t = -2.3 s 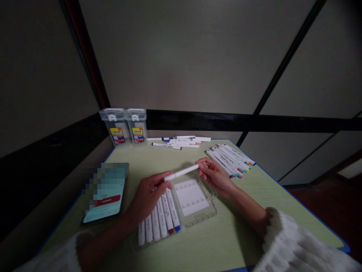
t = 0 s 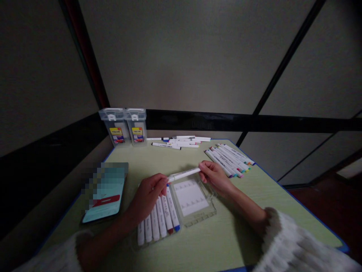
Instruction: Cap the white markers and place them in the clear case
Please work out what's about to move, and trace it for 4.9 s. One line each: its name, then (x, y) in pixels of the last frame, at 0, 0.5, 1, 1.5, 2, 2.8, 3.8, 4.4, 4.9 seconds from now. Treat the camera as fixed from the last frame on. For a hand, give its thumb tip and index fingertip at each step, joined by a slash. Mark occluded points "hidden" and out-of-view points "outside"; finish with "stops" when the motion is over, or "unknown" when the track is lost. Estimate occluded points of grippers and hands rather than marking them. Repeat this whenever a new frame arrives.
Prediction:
left hand: (168, 179)/(166, 193) (165, 176)/(166, 193) (164, 174)/(162, 195) (164, 173)/(162, 194) (166, 174)/(162, 195) (169, 177)/(165, 195) (166, 176)/(161, 199) (162, 169)/(159, 191) (163, 172)/(164, 180)
right hand: (199, 163)/(202, 175) (198, 165)/(200, 171) (198, 168)/(196, 167) (198, 166)/(200, 172) (197, 165)/(203, 176) (199, 163)/(208, 178) (198, 166)/(200, 172) (196, 171)/(198, 172) (194, 175)/(197, 176)

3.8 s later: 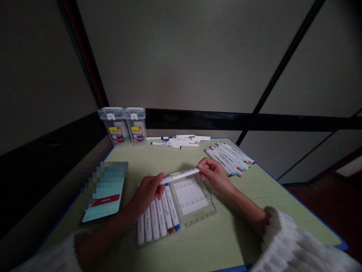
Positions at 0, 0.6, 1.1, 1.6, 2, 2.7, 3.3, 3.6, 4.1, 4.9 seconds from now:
white marker with lime green end: (181, 175) (179, 173) (179, 175) (179, 174) (181, 175) (184, 176) (183, 173) (183, 173) (182, 173) (172, 176)
left hand: (166, 175)/(161, 199) (161, 169)/(159, 191) (162, 172)/(163, 179) (161, 172)/(161, 177) (166, 178)/(166, 179) (170, 179)/(171, 180) (168, 176)/(171, 177) (166, 175)/(170, 177) (164, 174)/(164, 175) (156, 169)/(154, 171)
right hand: (198, 165)/(200, 171) (196, 170)/(198, 171) (194, 174)/(197, 175) (193, 173)/(195, 175) (196, 164)/(199, 173) (198, 163)/(200, 169) (197, 166)/(199, 168) (196, 169)/(198, 168) (195, 174)/(197, 171) (191, 186)/(189, 181)

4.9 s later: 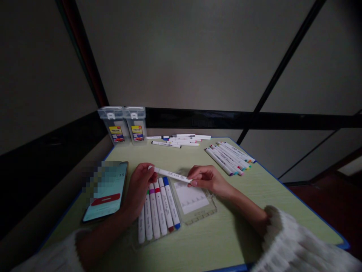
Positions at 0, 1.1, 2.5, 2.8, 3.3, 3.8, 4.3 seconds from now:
white marker with lime green end: (173, 175) (172, 187) (179, 198) stops
left hand: (156, 168)/(154, 170) (161, 171)/(158, 168) (164, 183)/(172, 177) (165, 184)/(172, 178) stops
right hand: (192, 185)/(190, 181) (187, 214)/(179, 196) (189, 228)/(175, 196) (189, 227)/(175, 196) (186, 220)/(176, 197) (185, 202)/(181, 203) (185, 201)/(179, 199)

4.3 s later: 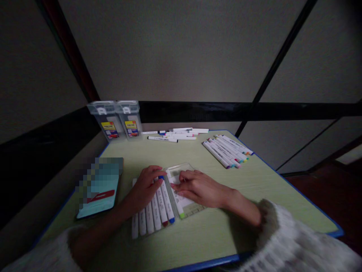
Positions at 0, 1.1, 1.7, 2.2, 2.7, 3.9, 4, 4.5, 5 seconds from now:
white marker with black ends: (162, 139) (162, 139) (162, 139) (162, 139) (162, 140) (165, 142) (165, 142) (174, 139) (184, 152)
left hand: (160, 179)/(167, 176) (160, 179)/(167, 176) (161, 181)/(168, 178) (160, 183)/(168, 177) (160, 184)/(168, 178) (159, 182)/(166, 178) (159, 182)/(166, 178) (158, 181)/(165, 176) (157, 174)/(159, 168)
right hand: (180, 196)/(174, 193) (177, 193)/(172, 189) (183, 153)/(182, 157) (180, 144)/(179, 140) (177, 144)/(176, 141) (177, 147)/(177, 146) (177, 146)/(177, 147) (187, 147)/(186, 152) (204, 155)/(206, 161)

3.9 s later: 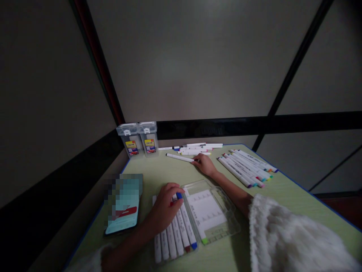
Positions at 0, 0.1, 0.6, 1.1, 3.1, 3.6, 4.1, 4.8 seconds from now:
white marker with black ends: (180, 158) (181, 158) (190, 156) (203, 170) (200, 191) stops
left hand: (178, 200)/(185, 196) (178, 200)/(185, 196) (178, 199)/(183, 194) (176, 191)/(178, 185) unknown
right hand: (192, 162)/(192, 161) (192, 161)/(192, 162) (203, 163)/(202, 168) (223, 172)/(224, 179) (220, 172)/(230, 192) stops

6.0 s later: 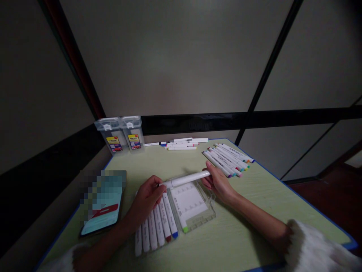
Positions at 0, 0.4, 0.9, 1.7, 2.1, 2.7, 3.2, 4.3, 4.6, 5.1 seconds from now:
left hand: (166, 185)/(163, 191) (167, 187)/(163, 189) (167, 189)/(162, 188) (165, 181)/(163, 183) (164, 180)/(164, 184) (161, 179)/(163, 183) (159, 178)/(161, 183) (163, 181)/(161, 195) (166, 183)/(164, 194) (168, 187)/(167, 190)
right hand: (206, 162)/(211, 183) (206, 162)/(211, 183) (206, 162)/(211, 185) (200, 166)/(203, 182) (197, 168)/(203, 181) (194, 175)/(192, 175) (193, 175)/(191, 177) (198, 167)/(202, 185) (199, 166)/(206, 184) (200, 166)/(207, 187)

